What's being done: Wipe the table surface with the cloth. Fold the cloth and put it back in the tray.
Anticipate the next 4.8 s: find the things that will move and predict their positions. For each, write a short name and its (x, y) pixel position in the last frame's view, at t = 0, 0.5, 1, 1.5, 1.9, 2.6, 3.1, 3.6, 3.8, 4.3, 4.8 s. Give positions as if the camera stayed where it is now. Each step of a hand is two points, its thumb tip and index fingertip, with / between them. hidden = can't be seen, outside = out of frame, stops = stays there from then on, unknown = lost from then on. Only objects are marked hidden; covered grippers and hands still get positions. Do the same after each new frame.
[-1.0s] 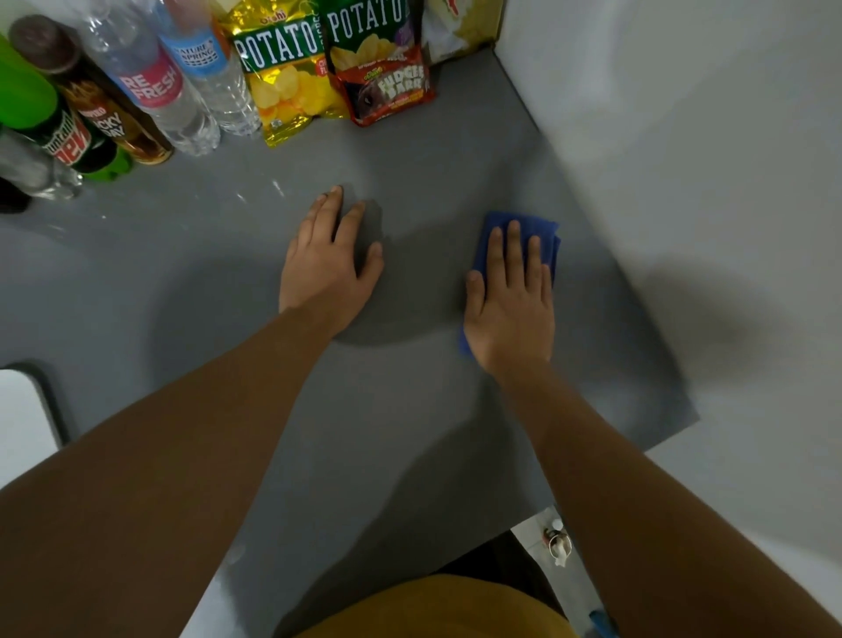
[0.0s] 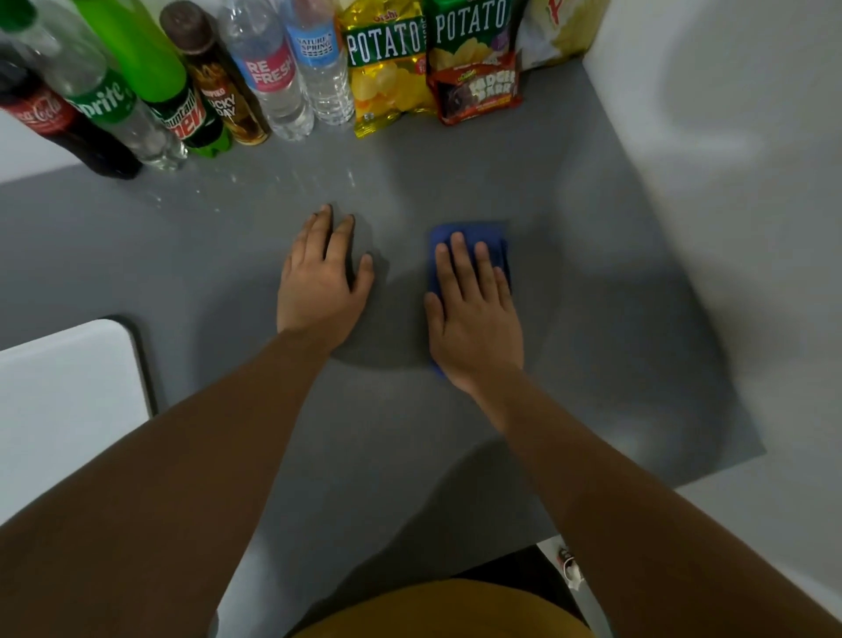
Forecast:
blue cloth: (470, 283) (454, 208) (370, 239) (400, 228) (320, 241) (366, 302) (336, 306) (344, 307) (344, 305) (330, 322) (335, 376)
left hand: (362, 254)/(341, 217) (341, 254)/(318, 216) (318, 263)/(292, 222) (295, 264)/(269, 224) (271, 272)/(250, 234) (272, 272)/(249, 234) (265, 292)/(256, 265) (301, 322)/(289, 305) (328, 325)/(301, 294) (316, 357)/(299, 358) (286, 399)/(306, 381)
right hand: (434, 293)/(450, 247) (422, 211)/(434, 169) (339, 251)/(340, 206) (365, 233)/(380, 187) (289, 252)/(288, 206) (327, 309)/(349, 260) (325, 275)/(331, 232) (338, 255)/(350, 226) (337, 254)/(348, 237) (349, 256)/(360, 262) (376, 321)/(393, 320)

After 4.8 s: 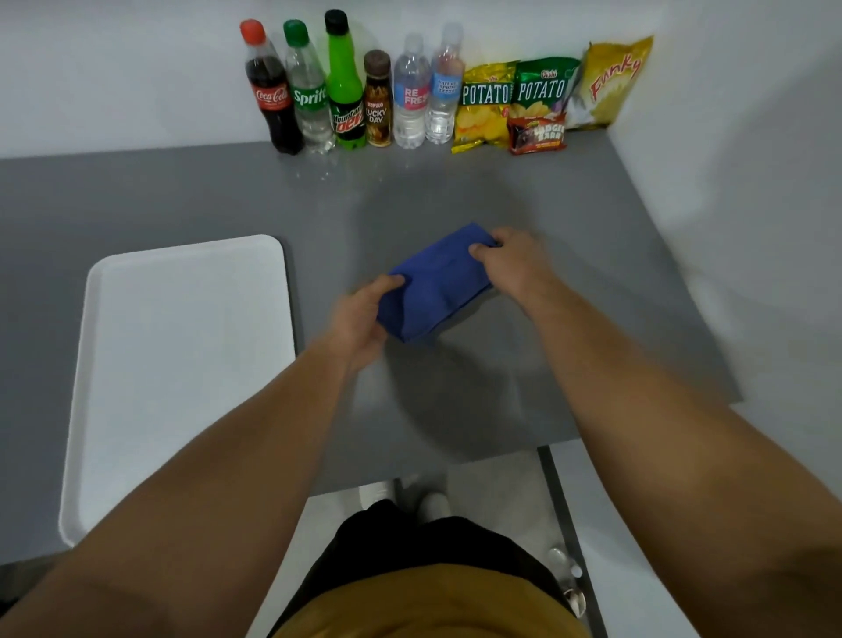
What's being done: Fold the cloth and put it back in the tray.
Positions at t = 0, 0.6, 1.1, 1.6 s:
blue cloth: (435, 283) (386, 364) (301, 421) (233, 463)
left hand: (407, 285)/(410, 289) (325, 340)/(329, 348) (264, 385)/(254, 390) (198, 459)/(196, 436)
right hand: (474, 243)/(480, 251) (428, 341)/(431, 337) (359, 398)/(364, 388) (298, 436)/(306, 435)

